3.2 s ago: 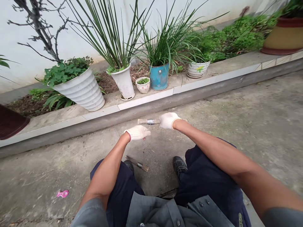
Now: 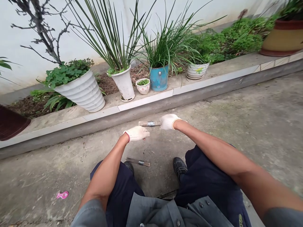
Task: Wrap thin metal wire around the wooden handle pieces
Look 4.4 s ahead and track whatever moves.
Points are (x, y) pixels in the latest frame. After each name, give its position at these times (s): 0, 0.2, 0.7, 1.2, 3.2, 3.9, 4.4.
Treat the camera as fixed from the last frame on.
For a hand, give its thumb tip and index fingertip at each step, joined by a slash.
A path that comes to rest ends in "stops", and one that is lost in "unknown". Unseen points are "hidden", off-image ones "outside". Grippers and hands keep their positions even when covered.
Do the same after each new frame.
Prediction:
wooden handle piece wrapped with wire: (151, 120) (151, 121) (156, 142) (152, 119) hidden (156, 147) (152, 121)
thin metal wire: hidden hidden (149, 136) hidden hidden hidden (150, 126)

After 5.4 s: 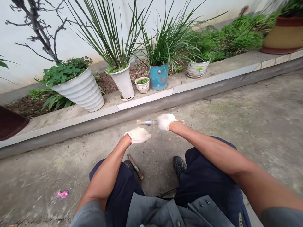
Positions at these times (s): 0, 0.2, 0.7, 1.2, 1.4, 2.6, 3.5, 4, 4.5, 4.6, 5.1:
wooden handle piece wrapped with wire: (153, 122) (151, 119) (154, 145) (151, 119) (150, 117) (150, 125) (151, 120) (153, 128) (152, 119) (152, 118) (154, 142)
darker wooden piece with wire coil: (135, 166) (135, 167) (136, 166) (136, 166) (134, 167) (136, 165) (137, 161) (136, 158) (137, 158) (137, 158) (137, 161)
thin metal wire: hidden hidden (151, 137) (150, 126) hidden hidden (148, 125) (148, 125) (148, 124) (147, 124) (147, 135)
left hand: (151, 136)/(145, 141) (150, 136)/(145, 141) (147, 133)/(144, 137) (150, 136)/(146, 142) (148, 135)/(144, 141) (147, 136)/(146, 134) (149, 134)/(145, 139) (145, 125)/(142, 130) (149, 132)/(145, 137) (148, 132)/(144, 138) (145, 129)/(141, 133)
right hand: (159, 128)/(160, 125) (152, 126)/(157, 125) (165, 149)/(167, 146) (156, 129)/(158, 125) (152, 126)/(154, 125) (154, 132)/(159, 130) (156, 126)/(159, 124) (158, 137)/(162, 133) unknown

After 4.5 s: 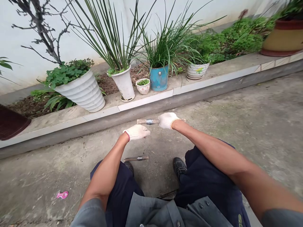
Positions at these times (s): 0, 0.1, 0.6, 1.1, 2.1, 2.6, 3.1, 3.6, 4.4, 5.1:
wooden handle piece wrapped with wire: (152, 120) (152, 119) (154, 143) (152, 120) (152, 124) (151, 127) (158, 127) (150, 123) (152, 119) (156, 146)
thin metal wire: (148, 125) (148, 125) (147, 136) (148, 125) hidden hidden hidden hidden (148, 126) hidden

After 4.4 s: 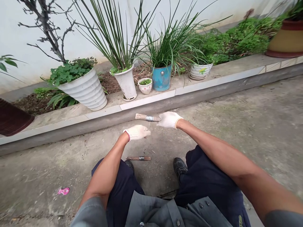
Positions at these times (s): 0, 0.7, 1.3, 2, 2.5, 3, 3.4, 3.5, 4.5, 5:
wooden handle piece wrapped with wire: (153, 119) (157, 146) (153, 120) (160, 129) (153, 122) (159, 140) (153, 118) (152, 117) (154, 120) (154, 137)
darker wooden piece with wire coil: (139, 158) (139, 162) (140, 161) (141, 161) (140, 160) (138, 166) (137, 167) (137, 167) (136, 167) (137, 165)
right hand: (158, 125)/(161, 123) (168, 148)/(170, 144) (155, 128)/(160, 126) (167, 137)/(167, 133) (156, 131)/(161, 129) (169, 143)/(170, 139) (157, 126)/(160, 124) (155, 126)/(158, 124) (158, 126)/(162, 124) (163, 144)/(165, 141)

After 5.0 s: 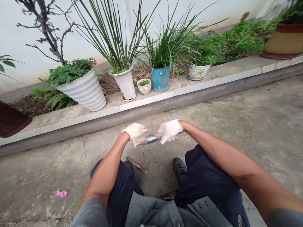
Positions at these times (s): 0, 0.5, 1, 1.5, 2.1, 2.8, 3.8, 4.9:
wooden handle piece wrapped with wire: (154, 137) (153, 123) (155, 131) (156, 125) (156, 141) (153, 121) (154, 124) (155, 122)
left hand: (147, 131)/(143, 135) (152, 134)/(146, 139) (148, 131)/(145, 134) (152, 136)/(147, 140) (148, 133)/(144, 136) (149, 133)/(144, 137) unknown
right hand: (163, 144)/(165, 142) (157, 129)/(160, 126) (162, 140)/(164, 138) (160, 129)/(161, 126) (165, 147)/(167, 144) (158, 128)/(161, 125) (161, 131)/(163, 127) (160, 130)/(163, 126)

